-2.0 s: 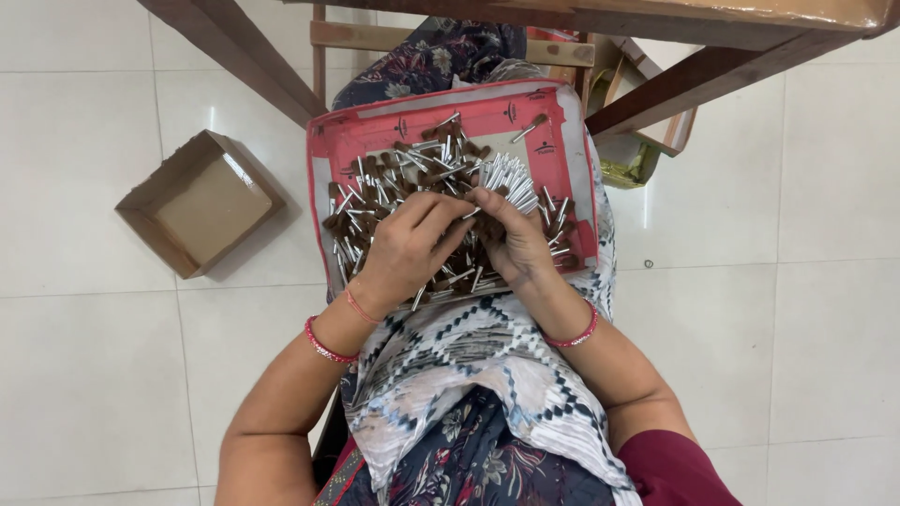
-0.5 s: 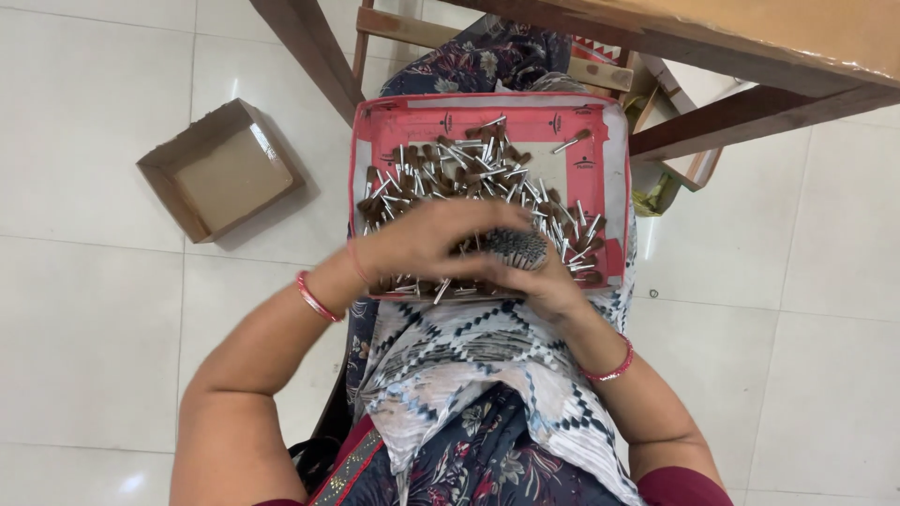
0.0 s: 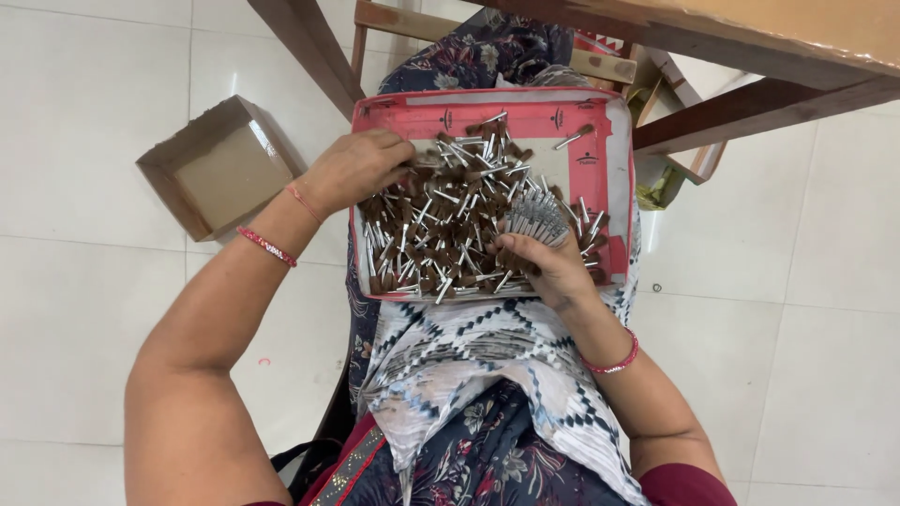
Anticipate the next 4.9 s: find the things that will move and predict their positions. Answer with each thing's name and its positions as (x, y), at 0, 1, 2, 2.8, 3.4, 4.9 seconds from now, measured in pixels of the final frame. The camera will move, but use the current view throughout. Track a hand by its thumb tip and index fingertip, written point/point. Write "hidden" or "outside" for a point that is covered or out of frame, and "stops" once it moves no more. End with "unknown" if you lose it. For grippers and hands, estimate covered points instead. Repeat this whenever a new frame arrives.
bundle of small brushes with silver tubes: (534, 225) (525, 201) (512, 221) (514, 230) (522, 204) (519, 208)
small brown brush with silver tube: hidden (436, 130) (436, 130) (462, 164) (482, 189) hidden
left hand: (398, 174)/(407, 159) (488, 232)/(491, 208) (500, 273)/(544, 189) (461, 140)/(463, 129) (481, 214)/(492, 199) (510, 206)/(526, 183)
right hand: (510, 244)/(509, 224) (510, 209)/(509, 199) (491, 231)/(491, 200) (494, 258)/(496, 230) (515, 211)/(506, 206) (492, 228)/(502, 195)

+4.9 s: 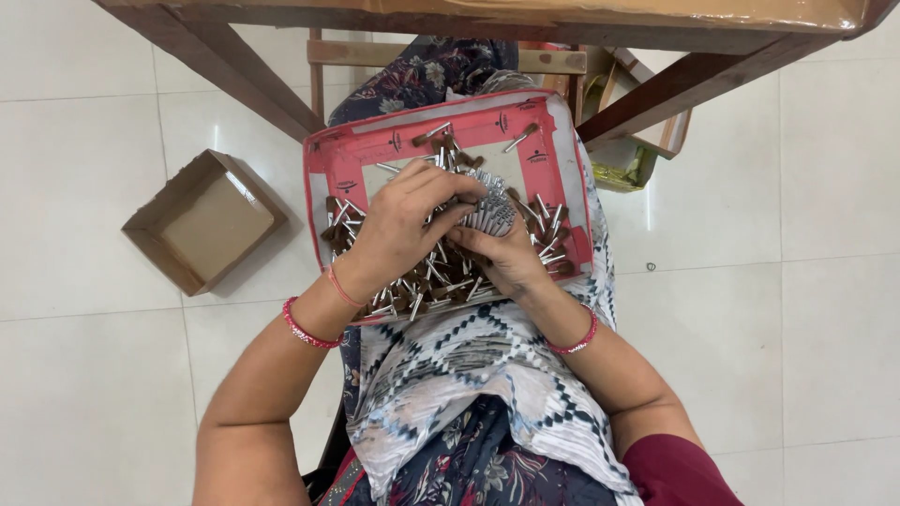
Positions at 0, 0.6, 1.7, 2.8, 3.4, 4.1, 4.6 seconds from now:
bundle of small brushes with silver tubes: (485, 209) (485, 223) (506, 233) (499, 198) (493, 220) (498, 236) (503, 244)
left hand: (464, 210)/(473, 185) (490, 271)/(484, 177) (405, 166)/(409, 149) (444, 195)/(446, 178) (493, 262)/(497, 175) (499, 282)/(530, 207) (491, 279)/(526, 232)
right hand: (461, 233)/(467, 200) (468, 241)/(466, 207) (484, 257)/(483, 225) (492, 209)/(489, 200) (475, 235)/(474, 197) (480, 249)/(476, 209) (483, 248)/(478, 215)

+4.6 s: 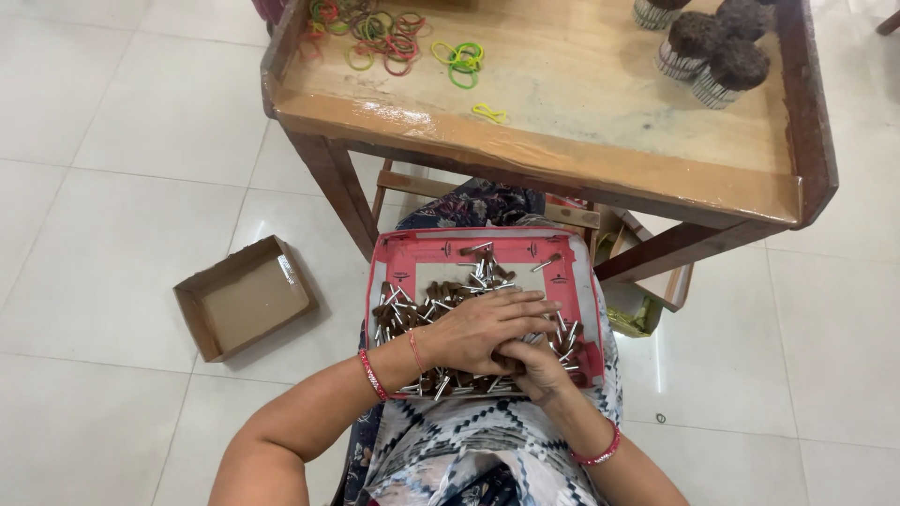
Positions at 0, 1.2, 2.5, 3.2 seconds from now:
bundle of small brushes with silver tubes: (523, 342) (559, 292) (561, 299) (556, 293)
green rubber band: (468, 55) (494, 62) (523, 288) (540, 295)
left hand: (512, 369)/(549, 330) (470, 74)/(482, 67) (501, 316)/(515, 272) (531, 327)/(521, 269)
right hand: (502, 345)/(500, 316) (534, 310)/(540, 287) (527, 324)/(551, 280) (523, 305)/(563, 271)

